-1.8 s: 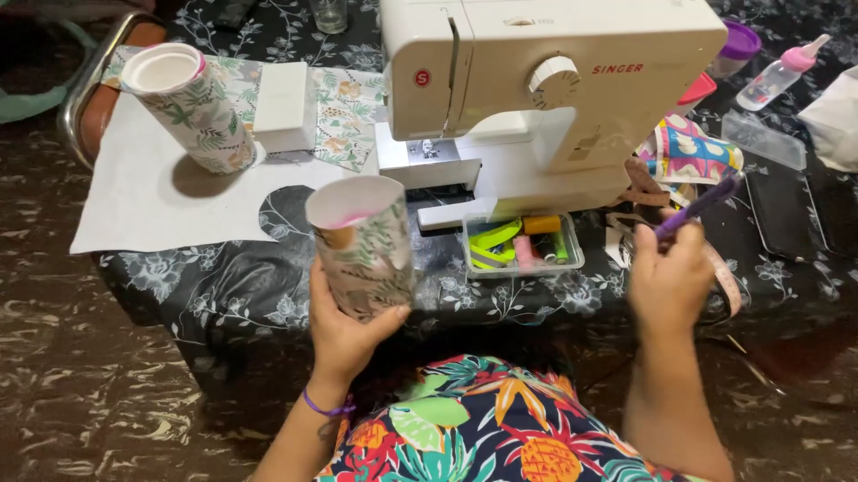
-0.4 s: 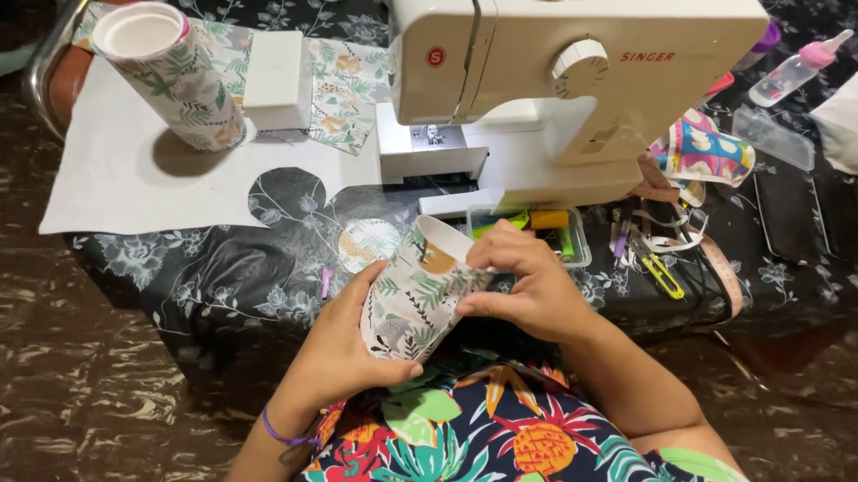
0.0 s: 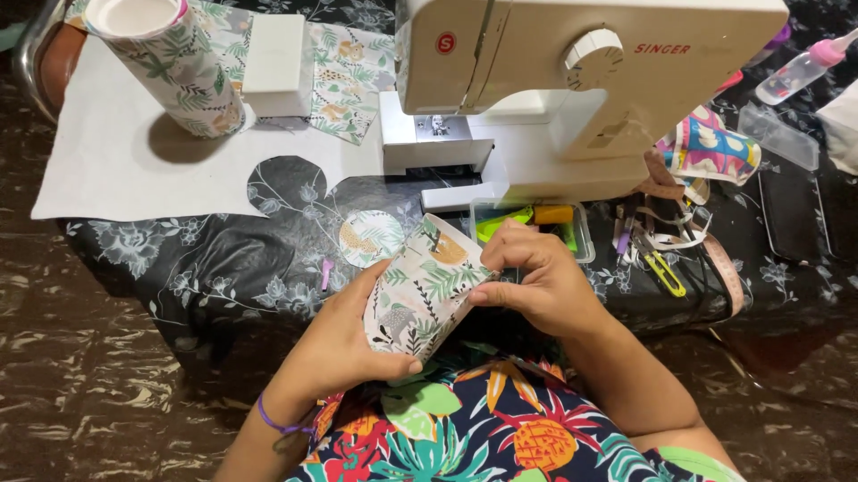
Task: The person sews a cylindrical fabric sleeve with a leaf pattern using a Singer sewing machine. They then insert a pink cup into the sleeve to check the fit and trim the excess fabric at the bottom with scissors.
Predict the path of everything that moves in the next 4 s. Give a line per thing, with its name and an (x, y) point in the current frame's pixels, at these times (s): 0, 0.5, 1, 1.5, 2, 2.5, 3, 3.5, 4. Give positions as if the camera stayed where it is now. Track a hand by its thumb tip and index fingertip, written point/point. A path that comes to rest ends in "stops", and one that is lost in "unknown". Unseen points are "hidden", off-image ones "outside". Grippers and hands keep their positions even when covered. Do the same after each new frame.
leaf-patterned fabric sleeve: (424, 291) (424, 284) (434, 288) (437, 298) (517, 249) (501, 281) (488, 294) (481, 309) (476, 312)
pink cup with teal stripes: hidden hidden (366, 309) (367, 325) (264, 279) (223, 219) stops
left hand: (416, 365)/(401, 259) (408, 350)/(386, 251) (395, 332)/(378, 255) (384, 339)/(372, 268) (265, 313)/(208, 250) (290, 253)/(211, 220) (435, 344)/(424, 290) (424, 325)/(412, 298) (421, 322)/(408, 297)
right hand: (469, 296)/(483, 287) (462, 298)/(474, 287) (476, 282)/(464, 272) (482, 291)/(467, 280) (555, 245)/(544, 229) (528, 287)/(526, 276) (530, 315)/(532, 315) (533, 310)/(526, 297) (538, 296)/(530, 287)

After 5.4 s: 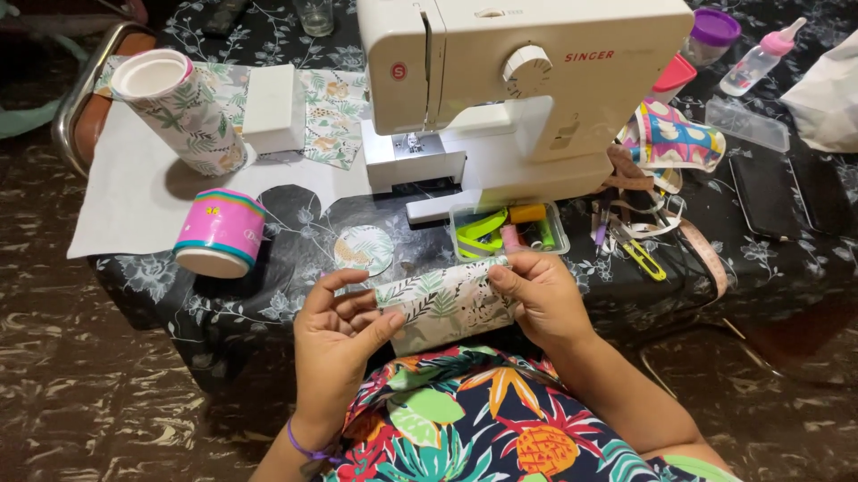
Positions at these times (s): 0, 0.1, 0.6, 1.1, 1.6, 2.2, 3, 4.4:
leaf-patterned fabric sleeve: (446, 305) (446, 307) (448, 301) (453, 303) (452, 304) (450, 306) (445, 304) (434, 279)
left hand: (399, 319)/(365, 279) (400, 321)/(371, 282) (409, 331)/(391, 304) (411, 324)/(403, 323) (404, 321)/(394, 317) (399, 319)/(389, 309) (393, 321)/(381, 295) (379, 305)/(371, 269)
right hand: (491, 266)/(505, 290) (491, 267)/(504, 292) (494, 277)/(518, 301) (500, 281)/(495, 280) (498, 287)/(498, 290) (500, 284)/(499, 280) (496, 286)/(497, 285) (488, 304)/(500, 306)

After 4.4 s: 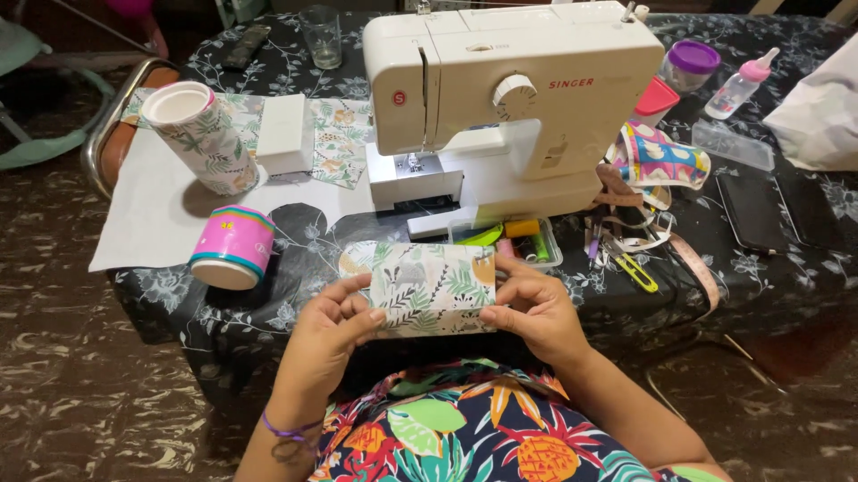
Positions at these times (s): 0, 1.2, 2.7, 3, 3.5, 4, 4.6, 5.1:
leaf-patterned fabric sleeve: (432, 289) (346, 200) (424, 257) (422, 261) (424, 271) (431, 275) (429, 288) (402, 290)
left hand: (380, 314)/(373, 281) (323, 220)/(313, 186) (422, 216)/(420, 220) (420, 216)/(419, 220) (420, 222)/(422, 230) (429, 247)/(428, 244) (432, 267)/(414, 273) (395, 269)/(398, 276)
right hand: (483, 312)/(494, 314) (386, 190)/(399, 198) (427, 225)/(438, 221) (435, 237)/(439, 226) (433, 250)/(437, 234) (428, 248)/(440, 239) (428, 263)/(442, 251) (491, 235)/(495, 233)

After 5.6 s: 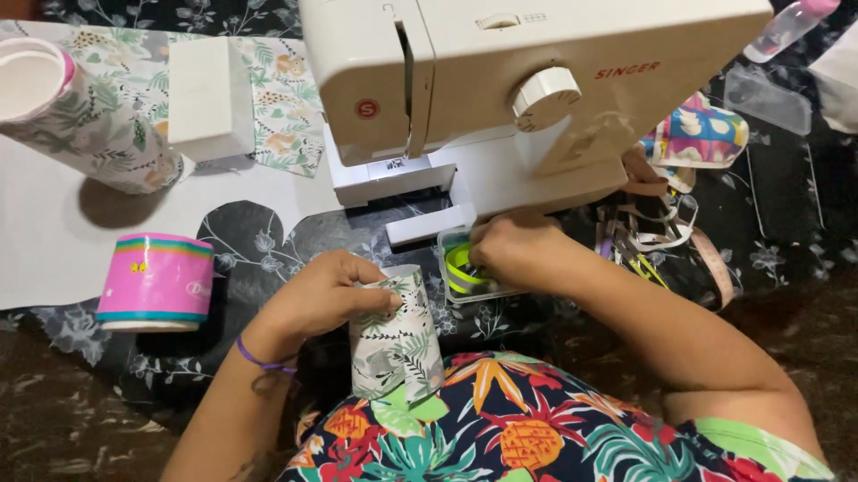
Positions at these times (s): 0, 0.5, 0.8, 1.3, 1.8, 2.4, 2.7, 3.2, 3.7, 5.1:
leaf-patterned fabric sleeve: (395, 337) (397, 335) (400, 337) (400, 340) (397, 342) (397, 349) (393, 351) (389, 350) stops
left hand: (392, 306)/(396, 307) (390, 303)/(386, 312) (393, 305)/(379, 318) (392, 306)/(384, 318) (391, 307)/(387, 316) (392, 318)/(392, 322) (392, 321)/(393, 322) (388, 322)/(390, 323) (393, 319)/(359, 330) (394, 303)/(387, 327)
right hand: (480, 266)/(488, 260) (493, 280)/(487, 262) (486, 280)/(490, 266) (482, 275)/(488, 272) (486, 273)/(502, 276) (484, 269)/(493, 275) (502, 267)/(506, 261) (484, 278)/(472, 277) (412, 348)/(429, 356) (415, 334)/(428, 350)

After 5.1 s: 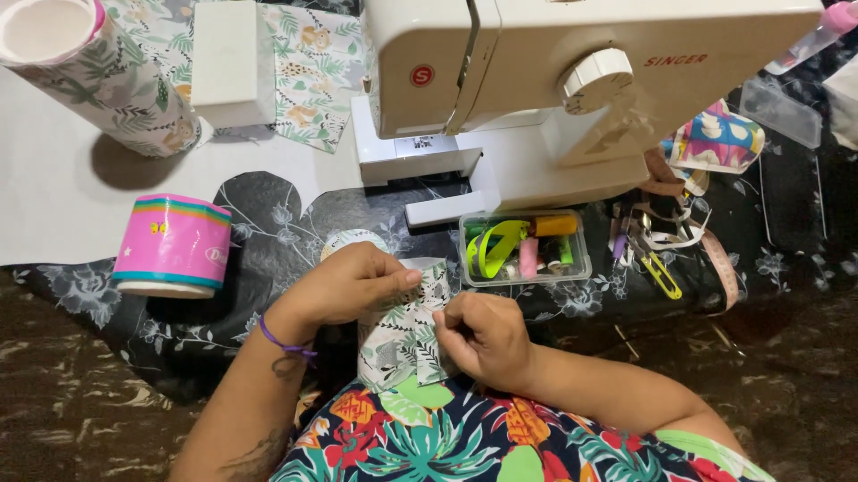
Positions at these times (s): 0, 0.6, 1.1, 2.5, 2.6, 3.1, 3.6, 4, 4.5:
leaf-patterned fabric sleeve: (404, 329) (403, 328) (401, 324) (430, 330) (426, 341) (429, 337) (433, 340) stops
left hand: (415, 283)/(405, 307) (413, 276)/(394, 309) (407, 286)/(403, 294) (377, 325)/(374, 367) (376, 327)/(352, 376) (377, 336)/(351, 384) (377, 337)/(358, 386) (388, 347)/(360, 397) (388, 343)/(364, 396)
right hand: (438, 313)/(451, 329) (437, 311)/(451, 325) (437, 307)/(452, 321) (493, 291)/(477, 325) (490, 297)/(498, 336) (493, 294)/(470, 323) (494, 322)/(489, 339) (501, 317)/(506, 346) (507, 316)/(488, 332)

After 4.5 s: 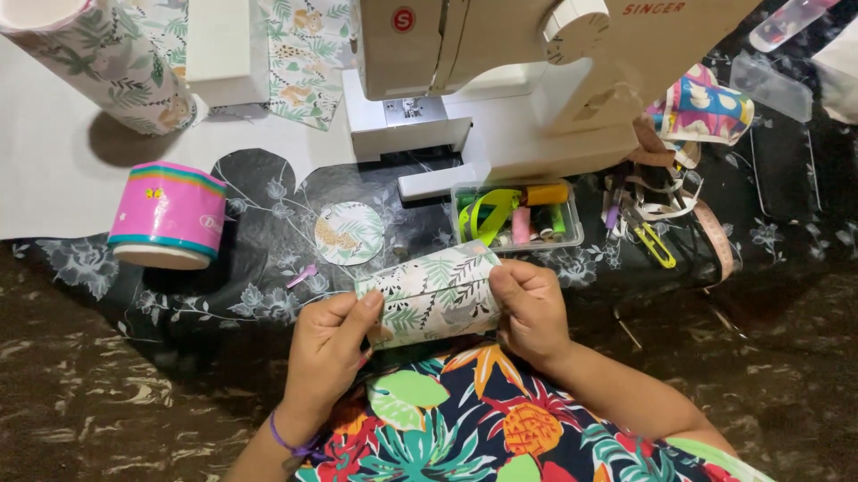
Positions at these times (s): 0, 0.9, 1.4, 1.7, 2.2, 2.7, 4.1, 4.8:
left hand: (378, 294)/(355, 346) (378, 294)/(349, 341) (375, 292)/(350, 339) (372, 292)/(343, 342) (377, 297)/(358, 341) (392, 305)/(409, 299) (423, 316)/(382, 350) (428, 312)/(406, 344)
right hand: (497, 271)/(479, 290) (510, 282)/(476, 289) (489, 282)/(489, 312) (496, 276)/(494, 312) (490, 282)/(493, 315) (480, 289)/(482, 317) (469, 320)/(454, 309) (462, 325)/(443, 308)

